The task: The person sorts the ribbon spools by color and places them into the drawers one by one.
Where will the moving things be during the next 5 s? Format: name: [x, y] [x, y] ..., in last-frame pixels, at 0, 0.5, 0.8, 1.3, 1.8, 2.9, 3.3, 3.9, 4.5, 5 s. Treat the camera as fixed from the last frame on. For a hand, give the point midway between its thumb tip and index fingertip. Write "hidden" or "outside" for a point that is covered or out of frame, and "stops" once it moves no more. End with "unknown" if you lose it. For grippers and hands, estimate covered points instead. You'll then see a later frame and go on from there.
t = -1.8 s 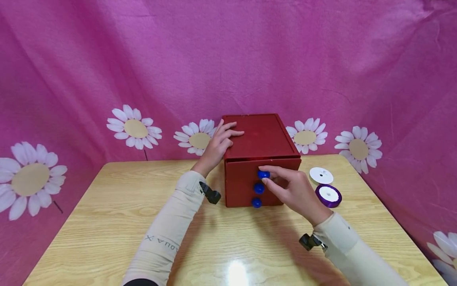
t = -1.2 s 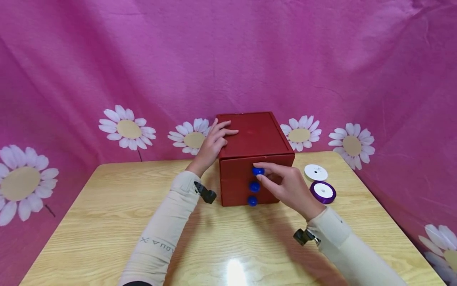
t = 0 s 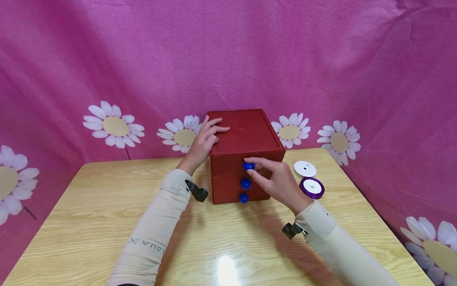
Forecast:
right hand: [249, 167] [249, 167] [249, 166] [250, 166] [254, 169] [250, 182] [248, 184] [247, 185] [248, 186] [248, 190]

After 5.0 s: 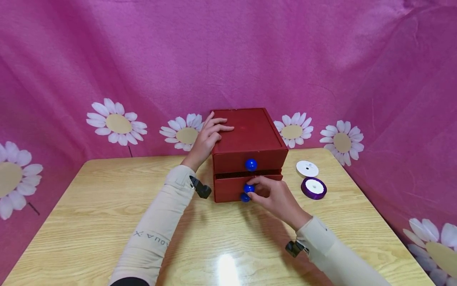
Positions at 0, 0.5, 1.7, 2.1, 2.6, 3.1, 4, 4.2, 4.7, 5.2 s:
red middle drawer with blue knob: [248, 185] [249, 188] [251, 197] [252, 201] [253, 204] [253, 207] [254, 211] [254, 212] [255, 214] [256, 217]
right hand: [250, 189] [251, 192] [254, 203] [254, 206] [255, 210] [256, 213] [256, 218] [255, 219] [256, 220] [258, 223]

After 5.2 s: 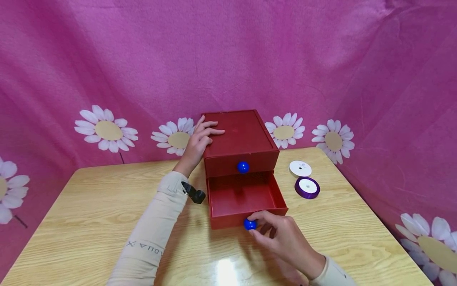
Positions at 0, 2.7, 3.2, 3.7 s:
right hand: [251, 225] [270, 230] [281, 230] [287, 224]

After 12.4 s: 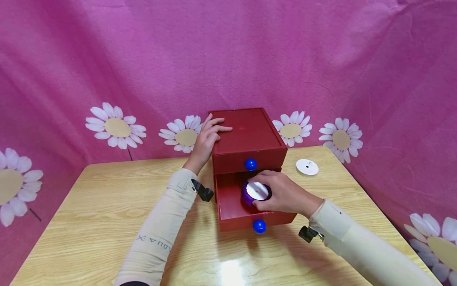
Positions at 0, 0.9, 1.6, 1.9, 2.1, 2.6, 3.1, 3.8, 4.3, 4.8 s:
right hand: [253, 191] [248, 194] [248, 194] [248, 194] [248, 194] [251, 192] [257, 192] [265, 195] [266, 204] [269, 216]

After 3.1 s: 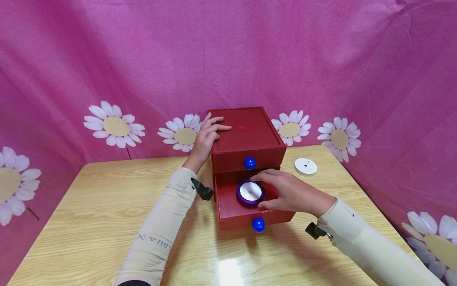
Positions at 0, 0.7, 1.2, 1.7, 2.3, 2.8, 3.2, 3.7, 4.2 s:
right hand: [256, 191] [264, 193] [265, 203] [267, 214] [264, 230] [259, 233] [258, 230] [258, 225] [257, 222]

